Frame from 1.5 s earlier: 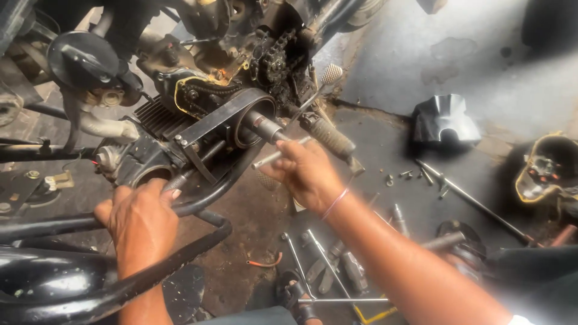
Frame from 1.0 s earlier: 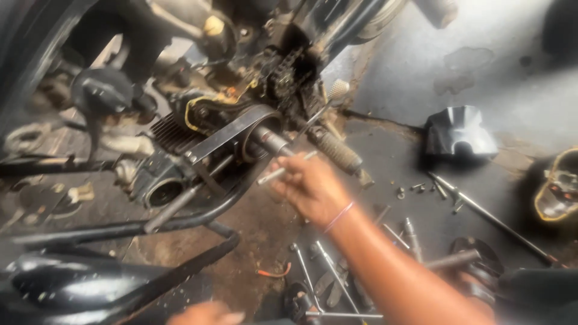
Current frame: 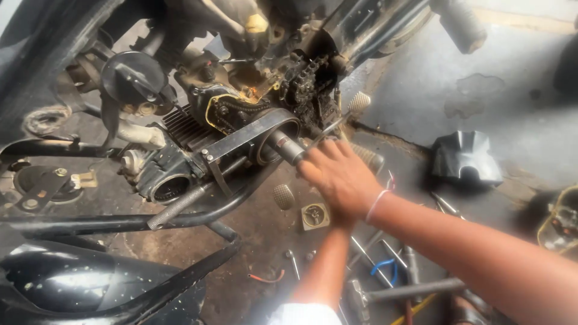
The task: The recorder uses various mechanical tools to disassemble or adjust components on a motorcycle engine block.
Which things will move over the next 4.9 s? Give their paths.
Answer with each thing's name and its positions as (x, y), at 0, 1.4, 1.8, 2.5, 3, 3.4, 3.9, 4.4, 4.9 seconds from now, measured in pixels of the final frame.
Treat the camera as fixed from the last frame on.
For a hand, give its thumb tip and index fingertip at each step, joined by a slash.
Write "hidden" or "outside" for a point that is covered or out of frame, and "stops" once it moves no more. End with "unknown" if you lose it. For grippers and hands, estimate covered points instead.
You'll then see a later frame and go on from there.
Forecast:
steel T-handle flywheel puller: (292, 152) (293, 162) (303, 167) (307, 167) (314, 185) (318, 184) (314, 184) (303, 166) (290, 159)
steel band flywheel holder with knurled handle: (226, 150) (226, 150) (226, 150) (226, 150) (218, 160) (197, 159) (198, 161) (173, 140) (173, 140)
left hand: (365, 184)/(351, 166) (304, 218)/(306, 211) (307, 209)/(306, 198) (293, 160)/(306, 159) (276, 138)/(307, 137) (285, 127)/(306, 136) (287, 139)/(308, 140) (286, 134)/(290, 144) (268, 127)/(283, 133)
right hand: (317, 178)/(304, 170) (300, 189)/(310, 182) (319, 195)/(318, 184) (328, 205)/(319, 185) (257, 146)/(297, 121) (248, 144)/(276, 128) (281, 135)/(304, 123) (323, 154)/(324, 151) (293, 143)/(302, 129)

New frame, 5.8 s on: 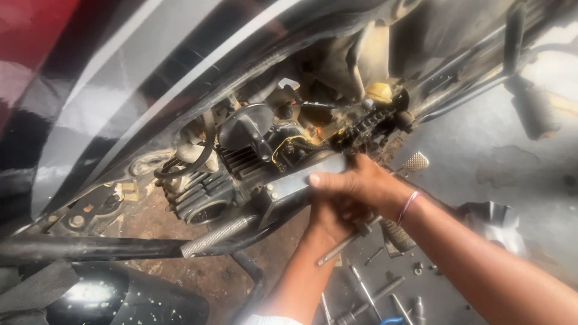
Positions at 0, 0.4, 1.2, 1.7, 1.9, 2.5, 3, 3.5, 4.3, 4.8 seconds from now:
steel T-handle flywheel puller: (356, 224) (356, 221) (361, 223) (361, 212) (351, 224) (372, 238) (351, 214) (350, 214) (353, 217) (344, 226)
left hand: (331, 155)/(360, 176) (341, 163)/(354, 171) (338, 156)/(358, 182) (333, 155)/(350, 164) (330, 186)/(348, 189) (383, 311)/(372, 264) (357, 241)/(356, 226) (323, 256)/(310, 224) (346, 244)/(345, 237) (344, 234)/(347, 229)
right hand: (317, 177)/(344, 152) (318, 181)/(346, 163) (322, 181)/(335, 179) (320, 178)/(340, 160) (327, 175)/(351, 155) (341, 270)/(338, 246) (376, 220)/(374, 205) (343, 267)/(335, 245) (381, 227)/(378, 216) (351, 244)/(362, 231)

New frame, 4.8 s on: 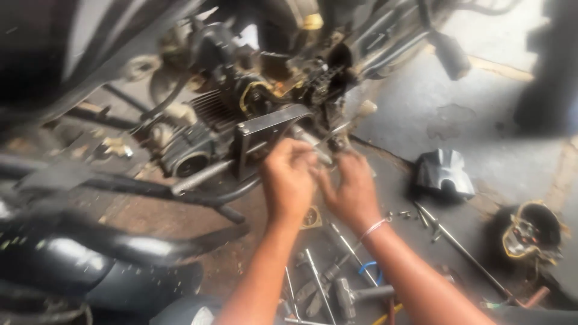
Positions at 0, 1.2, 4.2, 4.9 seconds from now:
steel T-handle flywheel puller: (310, 144) (314, 158) (313, 152) (312, 151)
steel band flywheel holder with knurled handle: (257, 127) (261, 141) hidden (259, 136)
left hand: (311, 153)/(313, 149) (195, 188)/(196, 191) unknown
right hand: (320, 170)/(328, 158) (339, 134)/(350, 140) (304, 161)/(318, 166) (340, 162)/(336, 150)

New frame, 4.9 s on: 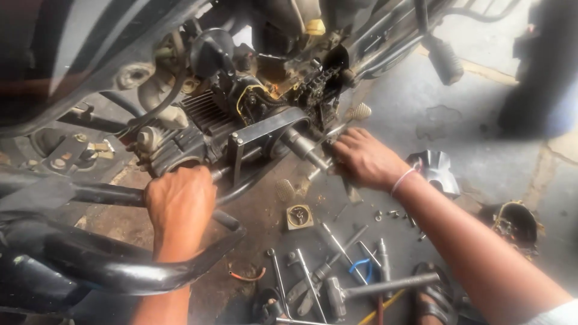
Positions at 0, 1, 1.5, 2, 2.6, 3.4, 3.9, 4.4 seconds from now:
steel T-handle flywheel puller: (306, 150) (306, 144) (309, 145) (310, 142) (309, 142) (306, 138) (313, 140) (313, 146)
steel band flywheel holder with knurled handle: (252, 134) (255, 129) (255, 128) (259, 125) (253, 129) (254, 120) (263, 120) (267, 131)
ribbed rubber footpeg: (348, 162) (352, 120) (361, 126) stops
left hand: (202, 176)/(199, 189) (198, 175)/(198, 190) (197, 172)/(199, 185) (202, 169)/(204, 184) (203, 165)/(200, 175) (203, 162)/(200, 173) (237, 164)/(215, 167) (237, 173)/(220, 173)
right hand: (335, 162)/(331, 149) (361, 123)/(376, 104) (329, 157)/(332, 143) (308, 176)/(332, 155) (303, 149)/(331, 159) (309, 159)/(324, 149) (320, 156)/(324, 152) (347, 154)/(329, 166)

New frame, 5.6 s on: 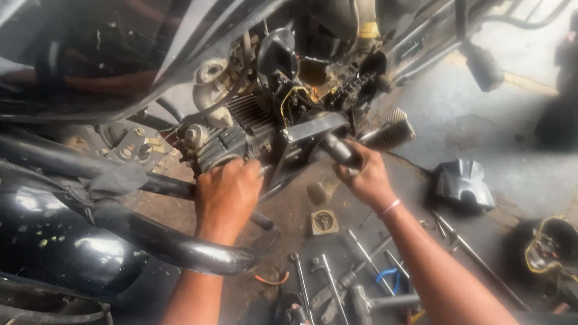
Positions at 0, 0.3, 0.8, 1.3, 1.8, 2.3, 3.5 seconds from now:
steel T-handle flywheel puller: (340, 152) (340, 152) (346, 157) (363, 206) (394, 223) (421, 277) (384, 299)
steel band flywheel holder with knurled handle: (300, 134) (300, 133) (306, 138) (332, 178) (357, 191) (367, 223) (373, 266)
dark round flywheel rotor: (324, 136) (325, 137) (329, 143) (354, 179) (379, 192) (403, 253) (369, 282)
left hand: (260, 173)/(253, 176) (261, 174)/(253, 176) (255, 172)/(254, 179) (266, 182)/(263, 187) (281, 203)/(269, 212) (209, 236)/(212, 244) (378, 250)/(379, 262)
right hand: (339, 169)/(342, 143) (338, 169)/(340, 143) (342, 172)/(343, 147) (389, 232)/(354, 189) (399, 229)/(382, 219) (432, 271)/(421, 277) (396, 289)/(389, 303)

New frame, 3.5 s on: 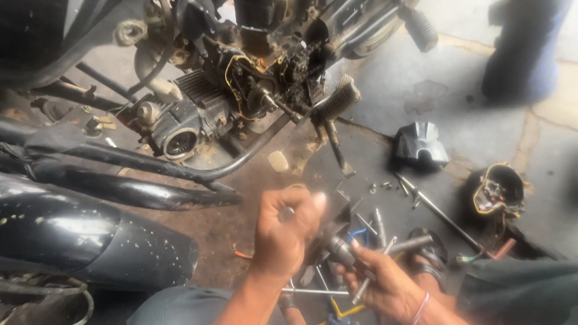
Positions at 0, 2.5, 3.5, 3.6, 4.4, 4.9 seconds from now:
steel T-handle flywheel puller: (346, 255) hidden (326, 245) (328, 243) (332, 253) (318, 239)
steel band flywheel holder with knurled handle: (325, 221) (338, 224) (292, 194) (292, 193) (296, 203) (291, 194)
dark round flywheel rotor: (326, 238) (324, 214) hidden hidden hidden hidden
left hand: (313, 198)/(315, 208) (338, 240)/(327, 239) (313, 170)/(313, 197) (315, 172)/(310, 202) (316, 178)/(314, 205) (312, 175)/(315, 192)
right hand: (356, 245)/(351, 258) (332, 269)/(330, 264) (324, 259)/(331, 259) (322, 255)/(325, 258) (327, 261)/(327, 263) (326, 258)/(327, 240)

